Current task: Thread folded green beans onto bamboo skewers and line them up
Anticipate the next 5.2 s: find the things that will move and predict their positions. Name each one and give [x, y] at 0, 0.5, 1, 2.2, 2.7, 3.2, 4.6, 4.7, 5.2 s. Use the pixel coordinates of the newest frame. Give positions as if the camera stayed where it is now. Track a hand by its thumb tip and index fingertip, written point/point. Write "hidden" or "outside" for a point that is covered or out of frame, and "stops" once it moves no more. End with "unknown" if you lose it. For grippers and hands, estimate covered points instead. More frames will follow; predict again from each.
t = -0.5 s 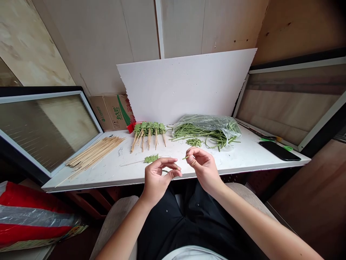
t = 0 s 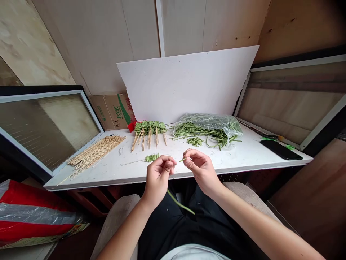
long green bean: [172, 196] [174, 201] [166, 209] [170, 198] [157, 183] [144, 180] [167, 165] [167, 164] [167, 170]
left hand: [173, 159]/[175, 165] [180, 164]/[180, 164] [179, 164]/[181, 166] [177, 163]/[179, 169] [155, 153]/[160, 154] [135, 145]/[136, 136] [175, 163]/[176, 162] [175, 164]/[177, 162] [179, 167]/[179, 169]
right hand: [184, 158]/[185, 159] [183, 161]/[184, 162] [184, 163]/[183, 164] [183, 165]/[183, 167] [199, 134]/[200, 137] [192, 135]/[196, 141] [182, 166]/[180, 161] [182, 166]/[179, 162] [182, 166]/[178, 167]

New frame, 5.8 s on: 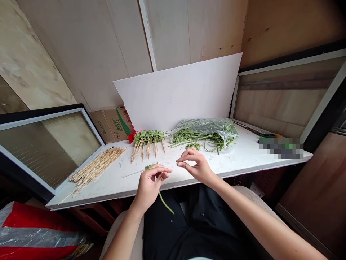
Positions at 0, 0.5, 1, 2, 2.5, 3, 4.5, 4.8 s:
long green bean: [161, 196] [156, 188] [159, 201] [161, 175] [160, 180] [159, 174] [162, 178] [162, 178]
short green bean piece: [180, 162] [191, 163] stops
short green bean piece: hidden hidden hidden hidden [180, 171] [194, 159] hidden hidden
left hand: [169, 172]/[172, 172] [167, 169]/[166, 159] [171, 173]/[170, 163] [171, 173]/[172, 172] [173, 175]/[173, 178] [168, 169]/[170, 166] [173, 175]/[174, 174] [173, 175]/[174, 175]
right hand: [178, 165]/[177, 163] [191, 153]/[191, 155] [175, 178]/[171, 170] [175, 172]/[174, 173] [178, 171]/[177, 172] [191, 157]/[192, 158] [175, 175]/[172, 173] [176, 173]/[172, 174]

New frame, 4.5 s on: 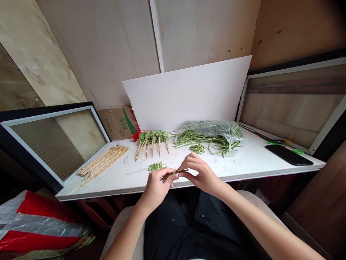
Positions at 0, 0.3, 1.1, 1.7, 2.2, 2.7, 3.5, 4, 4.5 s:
long green bean: [167, 176] [166, 176] [161, 191] [152, 164] [173, 177] [166, 176] [167, 176] [167, 172] [175, 174]
short green bean piece: hidden hidden [190, 154] [199, 159] stops
short green bean piece: hidden hidden hidden hidden hidden hidden [188, 158] [202, 158] hidden
left hand: [178, 174]/[178, 174] [178, 174]/[178, 175] [173, 169]/[176, 169] [157, 162]/[154, 155] [177, 179]/[175, 166] [176, 175]/[176, 173] [175, 174]/[176, 177] [172, 171]/[175, 166] [178, 175]/[177, 168]
right hand: [180, 174]/[177, 173] [180, 173]/[176, 173] [189, 156]/[187, 156] [198, 156]/[199, 158] [177, 178]/[172, 173] [179, 174]/[175, 171] [188, 160]/[186, 159] [202, 157]/[202, 159] [181, 175]/[178, 167]

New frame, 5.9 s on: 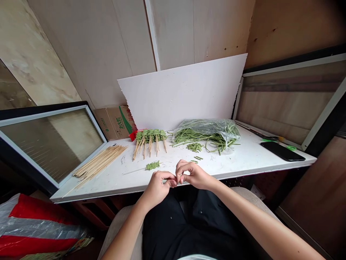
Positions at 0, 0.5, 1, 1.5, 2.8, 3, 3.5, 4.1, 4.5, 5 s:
short green bean piece: hidden hidden hidden hidden hidden hidden [177, 174] [197, 159] hidden hidden
left hand: [175, 180]/[178, 185] [177, 175]/[176, 178] [178, 176]/[177, 179] [178, 176]/[177, 177] [175, 175]/[177, 176] [174, 179]/[176, 184] [176, 174]/[177, 182] [172, 169]/[174, 174] stops
right hand: [175, 180]/[178, 183] [195, 153]/[195, 154] [198, 155]/[200, 158] [192, 155]/[191, 155] [177, 173]/[174, 175] [180, 173]/[176, 180] [178, 170]/[177, 172] [196, 157]/[197, 159] [184, 162]/[180, 160] [177, 171]/[176, 170]

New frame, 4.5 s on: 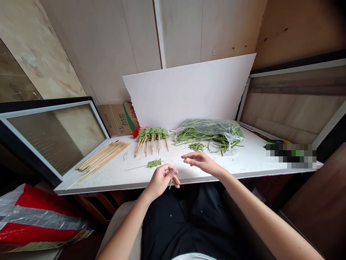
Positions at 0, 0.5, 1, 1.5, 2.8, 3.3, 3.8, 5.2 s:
long green bean: [171, 181] [173, 174] [173, 170] [174, 172] [170, 173] [178, 175] [177, 174] [191, 148]
thin skewer with green bean segments: [154, 163] [154, 163] [154, 163] [154, 163] [154, 163] [154, 163] [154, 163] [172, 152]
left hand: [177, 167]/[176, 174] [178, 168]/[178, 173] [178, 169]/[177, 171] [179, 170]/[178, 175] [173, 165]/[174, 168] [181, 171]/[179, 172] [180, 171]/[179, 172] [150, 158]/[154, 158]
right hand: [187, 161]/[182, 158] [180, 170]/[179, 169] [179, 169]/[179, 168] [179, 171]/[178, 172] [202, 155]/[203, 158] [181, 177]/[181, 177] [179, 176]/[179, 178] [194, 147]/[190, 150]

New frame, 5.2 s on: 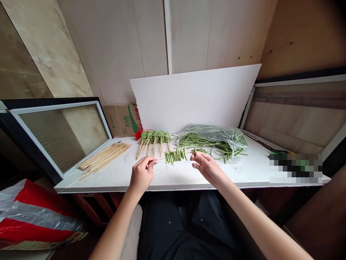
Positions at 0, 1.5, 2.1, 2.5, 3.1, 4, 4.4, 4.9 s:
long green bean: [195, 154] [197, 154] [197, 156] [196, 157] [195, 156] [190, 159] [188, 157] [188, 157]
left hand: [153, 161]/[157, 161] [157, 163]/[161, 165] stops
right hand: [198, 152]/[193, 156] [200, 152]/[197, 154] [199, 154]/[197, 156] [197, 154]/[196, 157] [197, 154]/[196, 157] [192, 159]/[191, 162] [205, 151]/[200, 151] [206, 165]/[208, 167]

